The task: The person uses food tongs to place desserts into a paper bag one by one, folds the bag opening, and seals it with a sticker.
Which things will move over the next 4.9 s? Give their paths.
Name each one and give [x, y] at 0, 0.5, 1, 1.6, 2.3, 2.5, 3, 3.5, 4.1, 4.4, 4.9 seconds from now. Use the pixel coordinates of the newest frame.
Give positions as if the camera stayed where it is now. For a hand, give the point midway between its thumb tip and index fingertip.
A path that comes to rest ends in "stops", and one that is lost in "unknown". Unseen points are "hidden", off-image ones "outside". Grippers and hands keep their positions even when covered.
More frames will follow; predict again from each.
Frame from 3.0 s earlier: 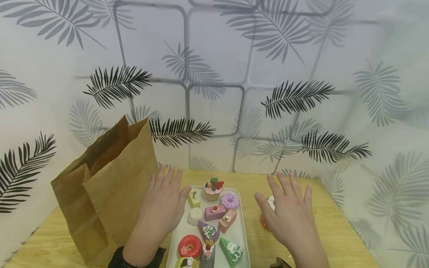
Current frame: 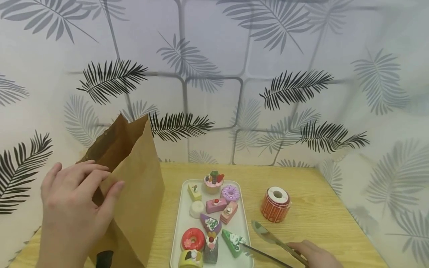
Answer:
metal food tongs: [273, 248] [259, 246] [254, 247] [255, 207] [220, 172] [207, 155] [174, 143] [161, 143] [193, 144] [208, 153] [222, 172]
green triangular cake slice: [234, 242] [234, 242] [235, 238] [234, 197] [196, 161] [181, 145] [144, 135] [134, 145] hidden hidden hidden
left hand: [124, 178] [126, 185] [126, 185] [127, 188] [130, 189] [131, 190] [131, 190] [130, 192] [129, 192] [130, 189] [131, 188]
right hand: [283, 248] [264, 247] [261, 247] [262, 212] [231, 177] [220, 163] [189, 152] [178, 149] [205, 151] [219, 159] [233, 176]

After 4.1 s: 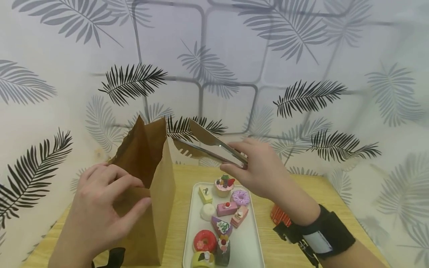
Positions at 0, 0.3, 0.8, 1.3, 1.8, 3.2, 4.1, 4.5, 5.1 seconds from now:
metal food tongs: [211, 147] [224, 156] [237, 175] [246, 192] [253, 204] [258, 221] [261, 215] [259, 204] [250, 186]
salmon-pink cake slice with cream topping: [239, 216] [239, 216] [239, 216] [239, 216] [239, 216] [240, 215] [243, 206] [241, 195] [229, 178]
right hand: [223, 155] [236, 162] [247, 180] [254, 196] [258, 207] [264, 225] [266, 218] [266, 209] [260, 194]

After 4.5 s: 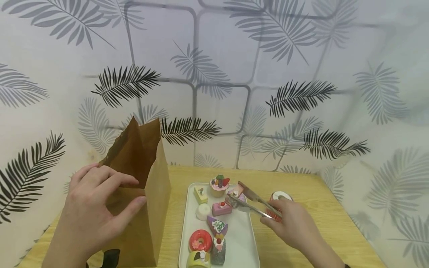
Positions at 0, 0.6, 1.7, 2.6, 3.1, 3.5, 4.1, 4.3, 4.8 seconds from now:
metal food tongs: [253, 203] [244, 185] [218, 169] [178, 154] [176, 155] [184, 153] [210, 157] [219, 162] [233, 169]
salmon-pink cake slice with cream topping: [235, 194] [223, 177] [191, 158] [146, 144] [142, 173] hidden hidden hidden hidden
right hand: [260, 207] [253, 193] [228, 176] [195, 163] [192, 163] [201, 163] [222, 166] [229, 170] [241, 176]

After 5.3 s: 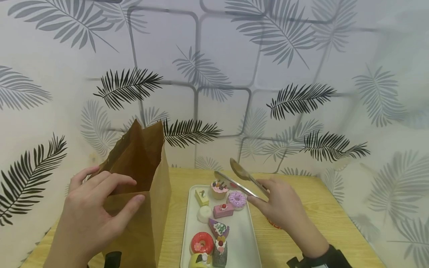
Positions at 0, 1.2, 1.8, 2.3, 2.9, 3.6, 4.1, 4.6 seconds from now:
metal food tongs: [243, 182] [249, 200] [247, 201] [248, 202] [253, 196] [250, 185] [244, 184] [237, 181]
purple sprinkled donut: [237, 199] [237, 199] [236, 199] [237, 198] [243, 190] [237, 178] [228, 176] [217, 170]
right hand: [250, 187] [254, 202] [253, 205] [253, 206] [258, 199] [256, 192] [251, 190] [244, 189]

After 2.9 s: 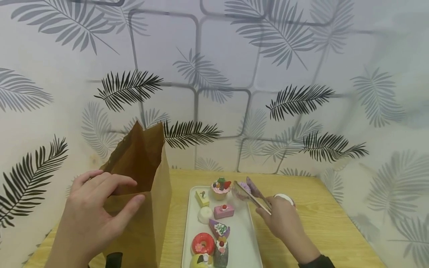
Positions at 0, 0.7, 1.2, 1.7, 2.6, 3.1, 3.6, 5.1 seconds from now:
metal food tongs: [253, 197] [250, 186] [245, 185] [237, 181] [217, 168] [192, 161] [165, 163] [185, 156]
purple sprinkled donut: [243, 191] [237, 178] [229, 176] [218, 170] [191, 158] [159, 151] [133, 160] hidden
right hand: [259, 200] [256, 192] [252, 190] [244, 190] [227, 181] [206, 173] [184, 176] [202, 169]

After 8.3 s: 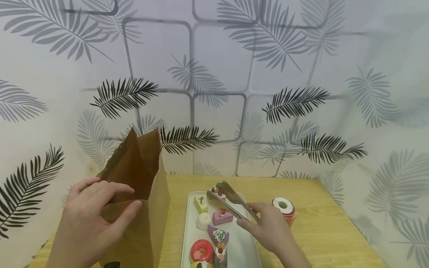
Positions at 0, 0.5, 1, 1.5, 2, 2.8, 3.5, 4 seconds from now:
metal food tongs: [233, 203] [234, 208] [234, 213] [233, 215] [235, 216] [237, 209] [241, 199] [239, 193]
pink rectangular cake with cherry: [223, 217] [223, 217] [223, 217] [223, 217] [225, 215] [225, 206] [229, 192] [225, 185]
right hand: [240, 206] [240, 212] [241, 216] [241, 219] [242, 220] [244, 213] [247, 203] [246, 198]

